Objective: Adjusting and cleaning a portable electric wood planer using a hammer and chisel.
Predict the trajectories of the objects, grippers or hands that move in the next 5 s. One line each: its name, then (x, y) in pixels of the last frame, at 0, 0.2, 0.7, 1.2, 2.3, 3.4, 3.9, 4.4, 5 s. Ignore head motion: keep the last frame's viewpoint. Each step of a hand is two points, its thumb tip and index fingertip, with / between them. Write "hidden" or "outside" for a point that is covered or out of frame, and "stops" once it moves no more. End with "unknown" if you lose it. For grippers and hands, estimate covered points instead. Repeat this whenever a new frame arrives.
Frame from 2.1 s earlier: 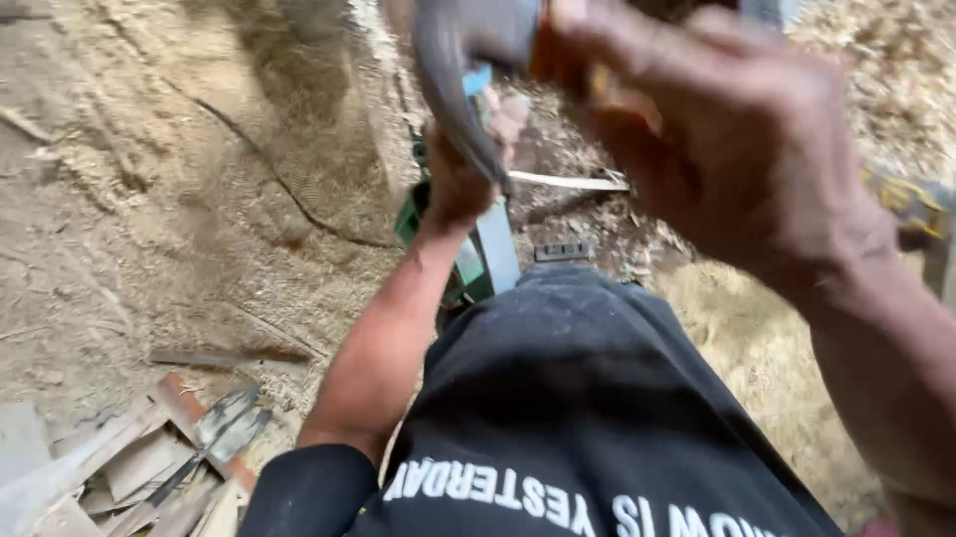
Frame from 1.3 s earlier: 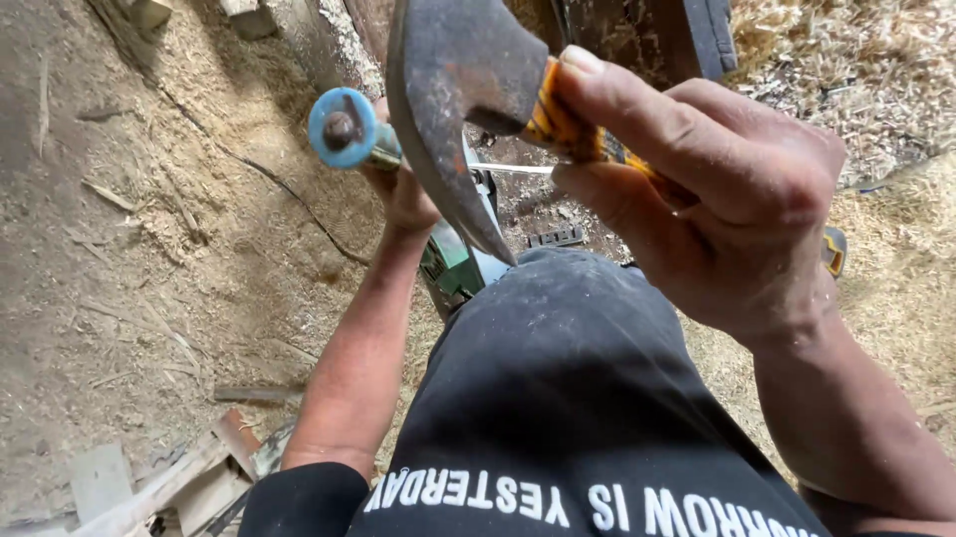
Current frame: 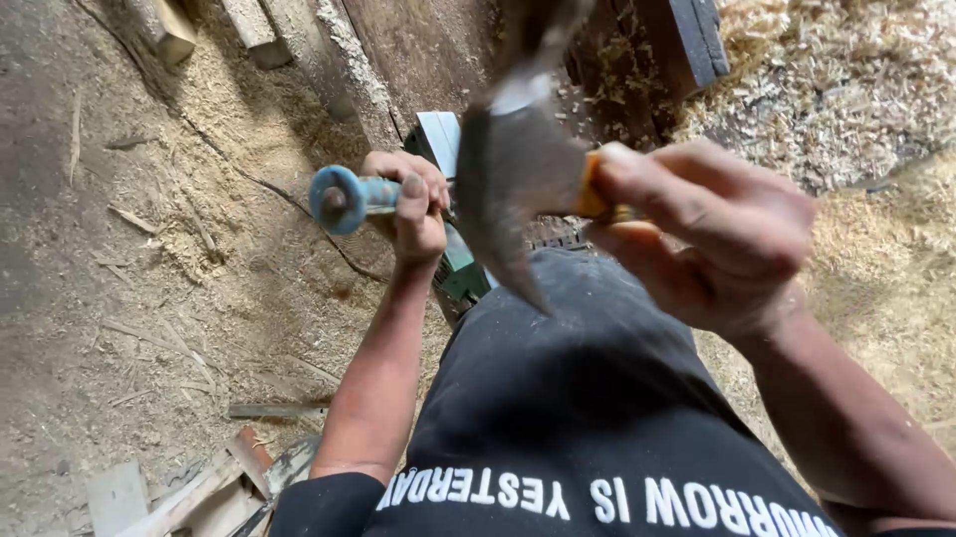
claw hammer with orange handle: (612, 186) (557, 212) (567, 258) (808, 108) (792, 198) stops
chisel with blue handle: (373, 195) (380, 195) (424, 217) (357, 199) outside stops
green electric planer: (453, 231) (453, 231) (453, 231) (453, 231) (453, 231) (481, 239) (490, 216) (444, 185) (422, 162)
metal T-handle socket wrench: (635, 161) (635, 161) (635, 161) (635, 161) (635, 161) (635, 161) (634, 195) (598, 137) (554, 68)
dark T-handle wrench: (665, 162) (665, 162) (665, 162) (665, 162) (669, 220) (700, 205) (711, 174) stops
small slotted metal plate: (560, 242) (560, 242) (560, 242) (560, 242) (560, 242) (560, 242) (560, 242) (535, 228) (500, 174)
left hand: (412, 179)/(407, 186) (411, 186)/(406, 192) (388, 172)/(382, 182) (335, 175)/(327, 188) (520, 132)/(521, 95) (473, 261)/(425, 214) (489, 222)/(447, 173) (469, 190)/(410, 145) (471, 166)/(417, 114)
right hand: (611, 224)/(617, 168) (553, 256)/(554, 191) (564, 297)/(550, 250) (792, 132)/(833, 75) (673, 225)/(670, 217) (695, 219)/(699, 223) (648, 212)/(662, 207) (589, 234)/(576, 195) (579, 96)/(590, 72)

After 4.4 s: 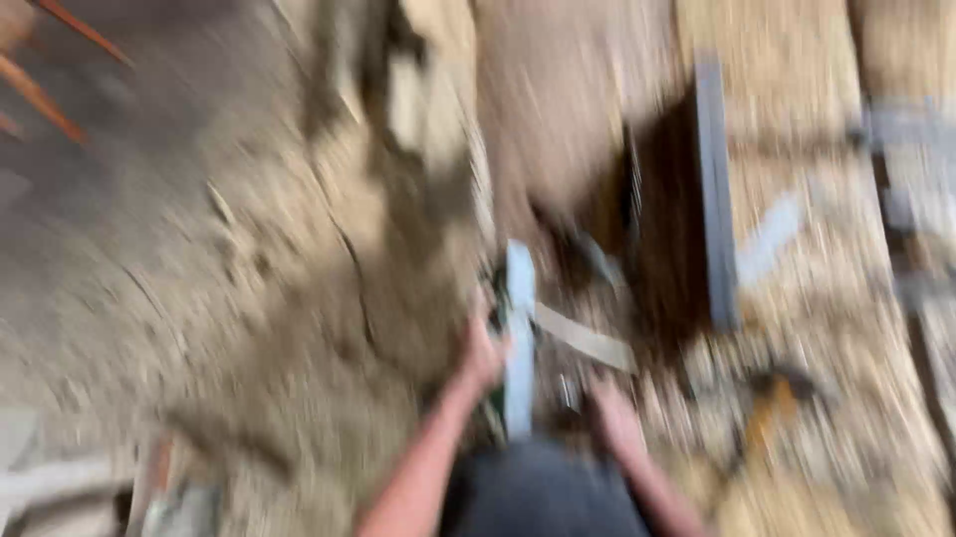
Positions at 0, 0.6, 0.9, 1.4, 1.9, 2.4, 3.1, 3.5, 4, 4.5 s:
green electric planer: (512, 336) (517, 320) (517, 327) (525, 328) (527, 329) (529, 336) (543, 344) (516, 339) (508, 355) (507, 360)
metal T-handle socket wrench: (643, 341) (621, 283) (637, 264) (584, 281) (560, 281) (554, 303) (576, 312) (557, 264) (527, 311) (522, 314)
small slotted metal plate: (571, 392) (577, 350) (582, 314) stops
left hand: (510, 338)/(475, 287) (525, 322)/(497, 272) (526, 306)/(488, 277) (522, 307)/(491, 275) (516, 310)/(497, 288) (536, 308)/(500, 294) (548, 325)/(513, 302) (502, 336)/(481, 297) (499, 344)/(482, 321) (497, 346)/(481, 325)
right hand: (594, 406)/(591, 368) (613, 292)/(624, 277) (646, 271)/(643, 263) (589, 269)/(589, 235) (552, 259)/(549, 239) (554, 275)/(553, 253) (581, 284)/(581, 263) (561, 264)/(562, 253) (526, 291)/(530, 286) (530, 295)/(533, 291)

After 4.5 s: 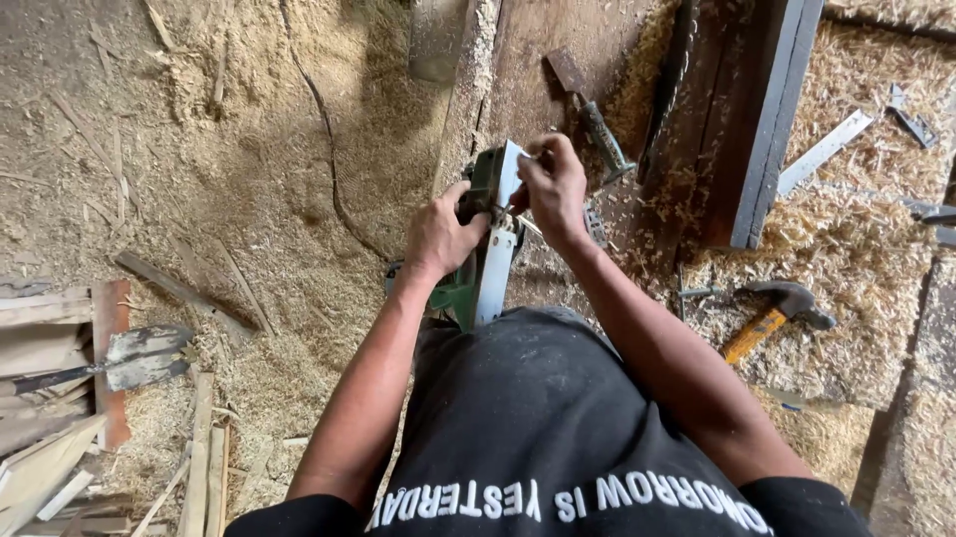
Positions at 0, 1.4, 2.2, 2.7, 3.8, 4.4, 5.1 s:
green electric planer: (490, 236) (487, 239) (495, 243) (496, 244) (491, 258) (489, 238) (490, 241)
metal T-handle socket wrench: (520, 188) (537, 154) (529, 200) (516, 223) (478, 187) (515, 188) (503, 179)
left hand: (480, 209)/(465, 180) (475, 215)/(450, 188) (482, 234)/(463, 193) (481, 227)/(468, 190) (499, 232)/(469, 210) (486, 216)/(457, 182) (489, 219)/(474, 187)
right hand: (529, 152)/(533, 148) (569, 149)/(576, 129) (530, 175)/(538, 170) (530, 189)/(528, 189) (464, 192)/(473, 184) (526, 145)/(517, 151) (500, 154)/(498, 149)

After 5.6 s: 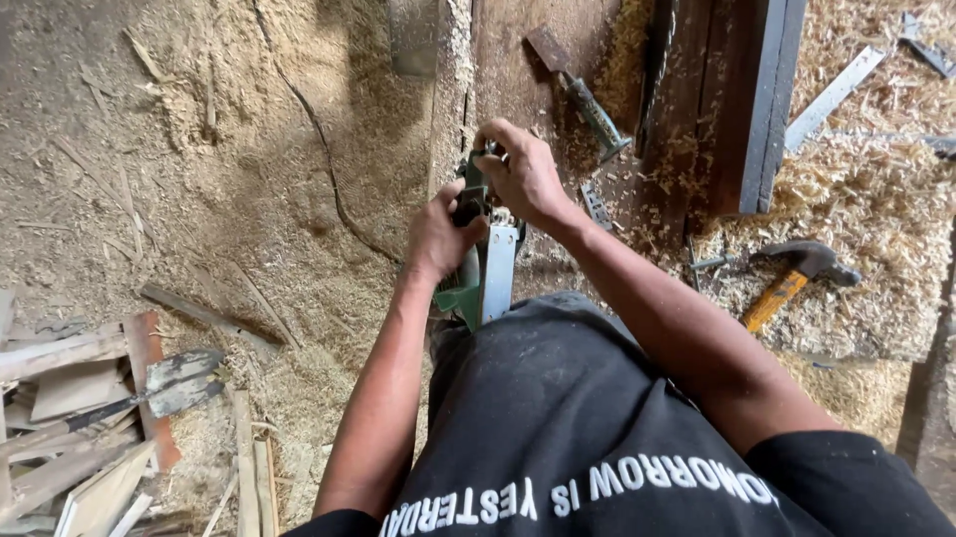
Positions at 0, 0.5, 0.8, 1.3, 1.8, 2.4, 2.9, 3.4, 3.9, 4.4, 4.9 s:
green electric planer: (488, 242) (490, 248) (495, 244) (488, 227) (494, 224) (486, 218) (470, 223) (465, 219) (468, 214) (506, 198) (490, 147)
thin pale wood strip: (549, 228) (549, 228) (549, 228) (524, 207) (522, 215) (504, 200) (386, 230) (394, 214) (399, 209) (452, 168) (445, 136)
metal T-handle socket wrench: (490, 167) (489, 170) (517, 160) hidden hidden hidden hidden (550, 166) (559, 160) (556, 150) (554, 142)
left hand: (486, 220)/(469, 192) (484, 218)/(469, 187) (487, 216)/(475, 194) (474, 212)/(456, 176) (508, 208)/(468, 158) (483, 210)/(447, 180) (447, 195)/(431, 167) (452, 187)/(423, 166) (467, 191)/(423, 162) (492, 169)/(430, 111) (486, 141)/(437, 90)
right hand: (483, 161)/(482, 150) (484, 159)/(481, 145) (512, 162)/(507, 148) (548, 228)/(549, 225) (521, 231)/(522, 234) (507, 217)/(523, 222) (440, 197)/(462, 225) (542, 174)/(548, 167) (552, 160)/(548, 143) (479, 173)/(486, 157) (594, 160)/(588, 154)

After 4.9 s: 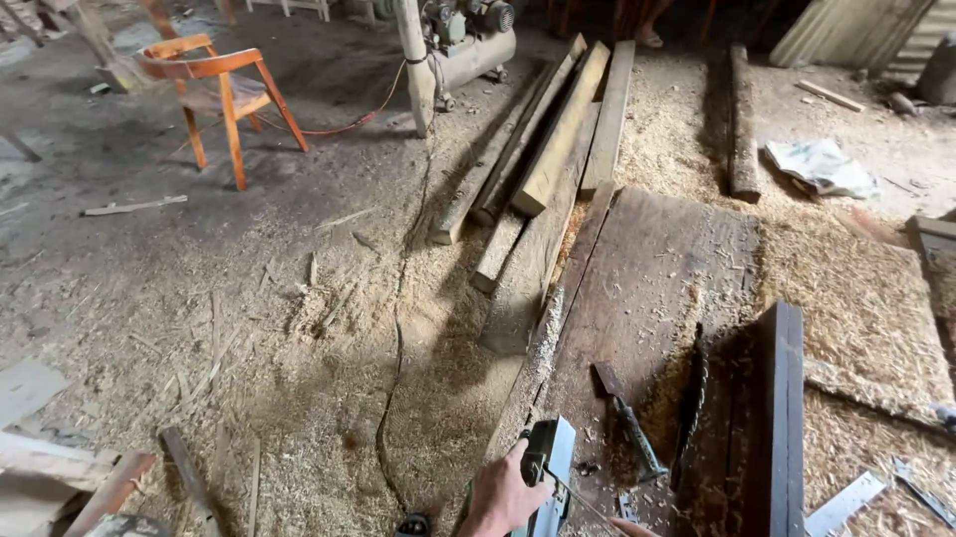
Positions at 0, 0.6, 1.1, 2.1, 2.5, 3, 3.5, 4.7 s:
green electric planer: (544, 485) (547, 464) (534, 511) outside outside outside outside outside
thin pale wood strip: (508, 467) (502, 445) (578, 498) outside stops
metal T-handle socket wrench: (586, 504) hidden hidden (572, 534) (560, 521) (575, 536) (551, 534) outside
left hand: (544, 479)/(512, 433) (542, 482)/(526, 454) (541, 494)/(521, 456) (517, 527)/(496, 492) (519, 529)/(499, 491) (511, 528)/(493, 498) (514, 531)/(496, 507) (516, 535)/(499, 510)
right hand: (621, 531)/(615, 525) (546, 466)/(546, 485) outside (590, 506)/(588, 499) (568, 492)/(566, 488) (593, 515)/(583, 510) (566, 505)/(562, 503) outside

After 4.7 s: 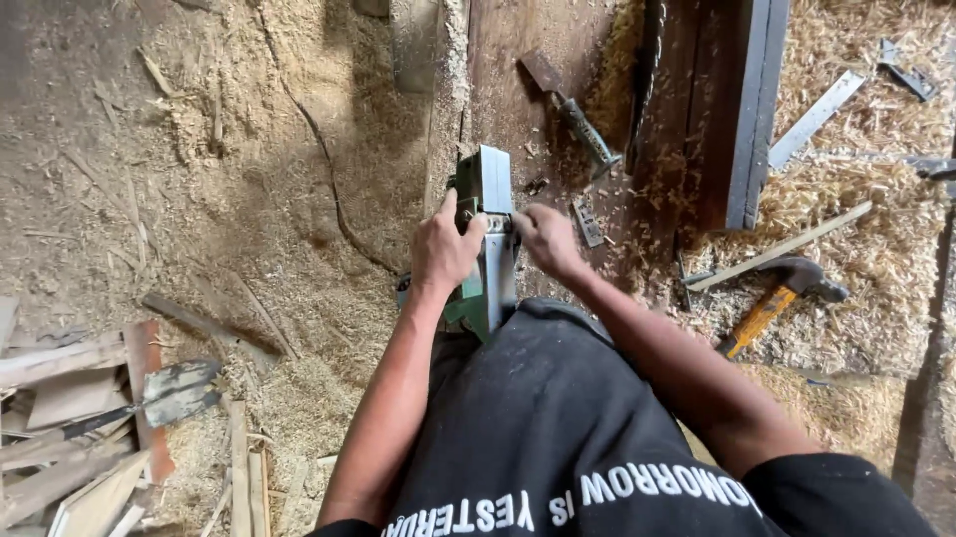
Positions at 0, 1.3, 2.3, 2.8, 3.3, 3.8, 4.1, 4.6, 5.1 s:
right hand: (523, 216)/(525, 226) (513, 220)/(518, 222) (506, 220)/(516, 224) (504, 219)/(514, 227) (505, 222)/(515, 225) (504, 222)/(514, 225) (503, 221)/(515, 229) (514, 194)/(510, 192) (591, 181)/(598, 197)

